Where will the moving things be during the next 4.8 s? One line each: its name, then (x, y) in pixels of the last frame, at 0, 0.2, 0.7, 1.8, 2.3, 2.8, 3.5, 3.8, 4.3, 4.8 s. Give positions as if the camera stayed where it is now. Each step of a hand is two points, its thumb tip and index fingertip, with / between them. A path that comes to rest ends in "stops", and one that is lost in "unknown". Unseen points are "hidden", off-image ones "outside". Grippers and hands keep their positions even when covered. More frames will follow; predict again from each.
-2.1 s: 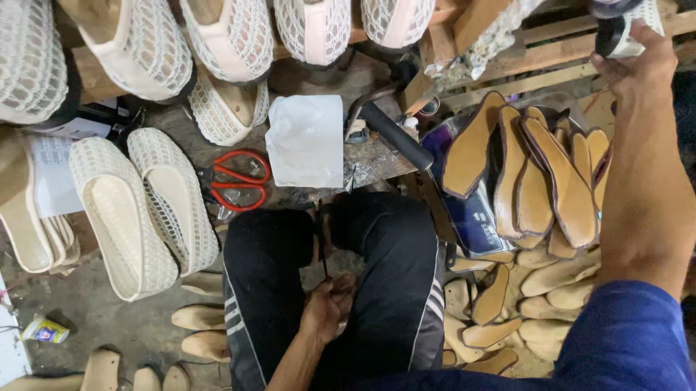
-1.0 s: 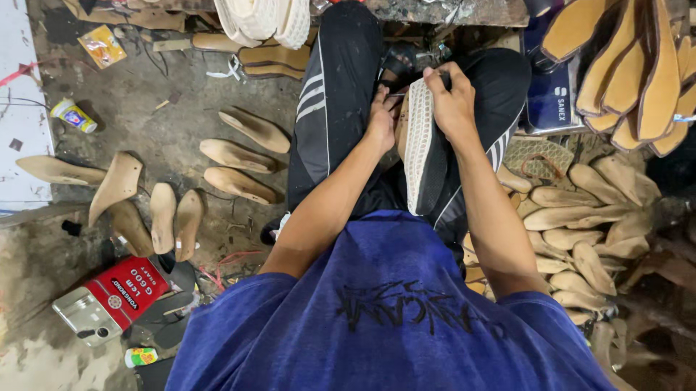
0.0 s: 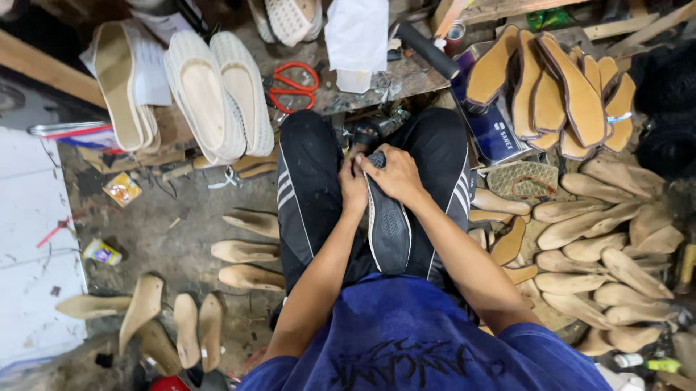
white mesh flat shoe: (388, 217) (387, 217) (379, 214) (386, 199) (391, 193) (390, 187) (388, 191) (387, 190) (385, 193) (376, 205)
left hand: (357, 153)/(354, 142) (363, 152)/(368, 146) (367, 146)/(369, 147) (367, 128)/(379, 129) (367, 115)/(374, 118) (361, 111)/(365, 114) (365, 121)/(367, 121) (365, 123)/(367, 121) (365, 124)/(367, 121) (382, 143)/(387, 145)
right hand: (357, 159)/(376, 157) (363, 154)/(379, 156) (361, 144)/(363, 153) (365, 137)/(362, 140) (373, 133)/(368, 135) (369, 121)/(369, 131) (366, 123)/(368, 132) (365, 123)/(366, 133) (368, 129)/(369, 138) (397, 141)/(397, 140)

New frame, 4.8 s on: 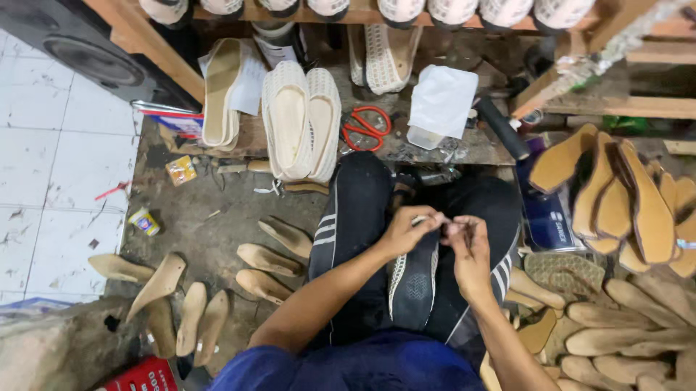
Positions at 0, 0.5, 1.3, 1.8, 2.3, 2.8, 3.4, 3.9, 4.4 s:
white mesh flat shoe: (413, 277) (422, 309) (344, 215) (424, 233) (481, 271) (416, 218) (366, 132) (323, 117) (327, 125)
wooden shoe last: hidden hidden (418, 280) (431, 314) (431, 314) (431, 314) (431, 314) (431, 314) (437, 287)
white mesh flat shoe: (287, 119) (287, 119) (287, 119) (287, 119) (287, 119) (287, 119) (291, 123) (283, 120) (289, 134)
left hand: (436, 218)/(441, 220) (388, 205)/(420, 215) (305, 213)/(352, 199) (409, 289)/(399, 240) (429, 294)/(429, 282) (412, 268)/(404, 235) (311, 178)/(294, 149) (296, 165)/(280, 140) (418, 251)/(414, 229)
right hand: (453, 223)/(453, 220) (440, 376)/(434, 334) (374, 350)/(379, 345) (427, 287)/(458, 238) (459, 262)/(479, 252) (411, 268)/(458, 209) (361, 206)/(373, 185) (314, 178)/(333, 118) (394, 297)/(417, 247)

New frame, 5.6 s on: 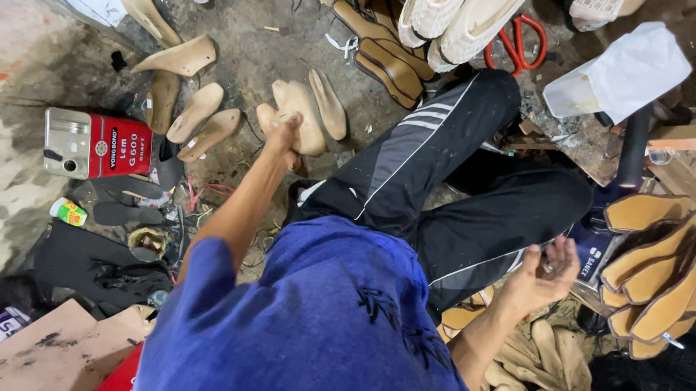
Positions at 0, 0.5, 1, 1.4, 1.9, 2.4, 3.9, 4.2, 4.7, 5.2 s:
wooden shoe last: (300, 117) (318, 99) (320, 108) stops
white sticker sheet: outside outside outside outside (526, 97) (496, 188) (430, 165) stops
small label sticker: hidden hidden hidden hidden hidden hidden (512, 175) (478, 185) (481, 189) (487, 162)
left hand: (296, 111)/(297, 103) (359, 109)/(360, 94) outside outside (474, 98)/(499, 100) (483, 164)/(524, 131) (429, 149)/(445, 112) (468, 189)/(504, 172) (470, 192)/(512, 160) (474, 166)/(484, 125)
right hand: (534, 247)/(569, 238) (499, 222)/(551, 222) (506, 213)/(558, 213) (508, 202)/(559, 199) (575, 197)/(556, 171) (532, 205)/(548, 188) (517, 185)/(520, 184) (484, 193)/(489, 188) (486, 190)/(496, 186) (500, 179)/(496, 169)

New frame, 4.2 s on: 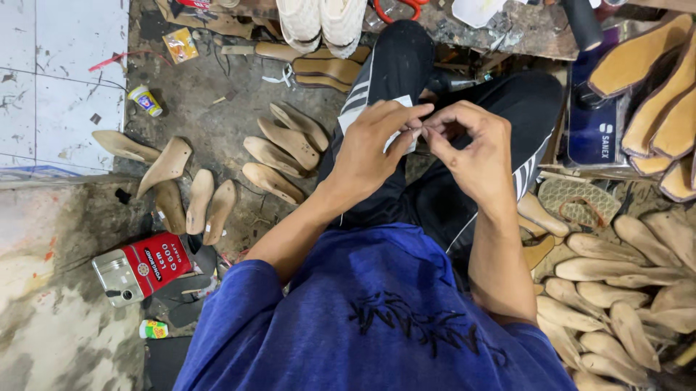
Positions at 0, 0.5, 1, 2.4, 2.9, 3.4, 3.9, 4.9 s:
white mesh flat shoe: (343, 22) (343, 22) (343, 22) (405, 58) (425, 83) (423, 59) (346, 32) outside
small label sticker: (418, 128) (419, 131) (412, 103) (432, 74) (417, 90) (418, 80) (359, 39) hidden
left hand: (412, 136)/(427, 104) (413, 138)/(424, 90) (404, 114)/(393, 72) (395, 109)/(371, 39) (418, 148)/(386, 65) (416, 145)/(382, 66) (369, 95)/(345, 36) (334, 117)/(325, 92)
right hand: (430, 132)/(432, 124) (425, 129)/(431, 120) (428, 112)/(421, 105) (428, 85)/(445, 69) (432, 94)/(441, 93) (424, 85)/(436, 76) (386, 163)/(403, 99) outside

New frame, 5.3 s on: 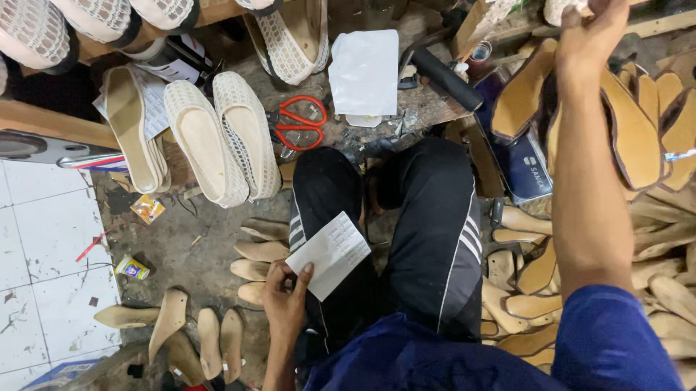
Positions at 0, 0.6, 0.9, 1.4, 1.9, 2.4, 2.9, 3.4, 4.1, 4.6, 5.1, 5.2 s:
white mesh flat shoe: (565, 11) hidden hidden hidden hidden hidden hidden hidden hidden hidden (534, 20) (534, 20)
white mesh flat shoe: (206, 142) (206, 142) (206, 142) (206, 142) (206, 142) (200, 166) (317, 228) (358, 251) (341, 211) (600, 51) (566, 15) (569, 25)
white sticker sheet: (328, 255) (370, 258) (356, 280) (351, 303) (319, 244) (310, 249) stops
small label sticker: hidden hidden hidden hidden (338, 229) (157, 178) (321, 286) (336, 297) hidden hidden hidden hidden
left hand: (309, 267)/(303, 264) (332, 290)/(338, 260) (322, 296)/(347, 248) (327, 317)/(355, 260) (302, 251)/(296, 233) (242, 250)/(235, 229) (264, 273)/(305, 235) (311, 277)/(344, 243) (329, 258)/(341, 219) (271, 241)/(264, 218) (268, 263)/(260, 243) (266, 265)/(256, 247)
right hand: (562, 25)/outside (399, 277)/(425, 210) (398, 295)/(435, 255) (380, 280)/(384, 272) (343, 245)/(345, 228) (226, 211)/(168, 184) (322, 295)/(327, 282) (353, 294)/(360, 291) (387, 309)/(393, 283) (585, 95)/(596, 77) (551, 6)/outside (532, 65)/(555, 39)

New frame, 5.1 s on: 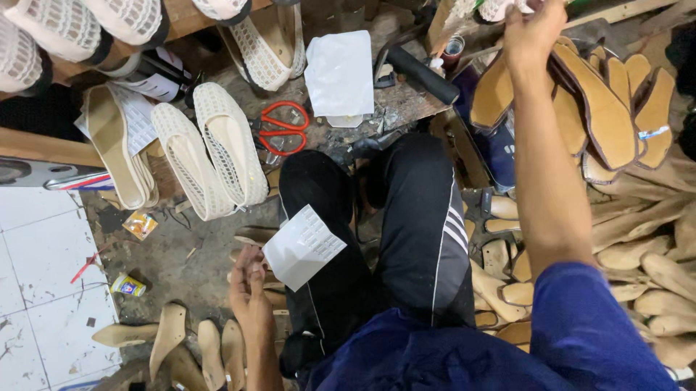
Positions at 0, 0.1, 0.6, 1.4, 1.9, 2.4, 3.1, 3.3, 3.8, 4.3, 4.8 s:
white mesh flat shoe: (231, 143) (231, 143) (231, 143) (231, 143) (231, 143) (231, 143) (231, 143) (231, 143) (231, 143) (231, 143) (243, 175)
white sticker sheet: (303, 248) (303, 248) (313, 256) (326, 315) (324, 319) (324, 320) (315, 263) (306, 275) stops
small label sticker: hidden hidden hidden hidden hidden (339, 252) (379, 193) (372, 222) (340, 226) (344, 205) (369, 164)
small label sticker: hidden hidden hidden hidden hidden hidden (355, 245) (341, 269) (329, 269) (318, 268) (320, 207)
left hand: (258, 268)/(249, 249) (256, 270)/(246, 253) (292, 268)/(288, 271) (283, 377)/(314, 279) (275, 357)/(307, 272) (306, 354)/(312, 270) (304, 276)/(255, 254) (317, 303)/(314, 275) (278, 320)/(305, 278) (260, 228)/(249, 211) (255, 213)/(256, 192)
right hand: outside (497, 55)/(515, 29) (343, 267)/(335, 260) (347, 285)/(343, 275) (351, 296)/(355, 289) (330, 298)/(337, 272) (359, 240)/(387, 199) (346, 260)/(372, 243) (333, 281)/(347, 246) (330, 262)/(352, 225) (335, 234)/(375, 178)

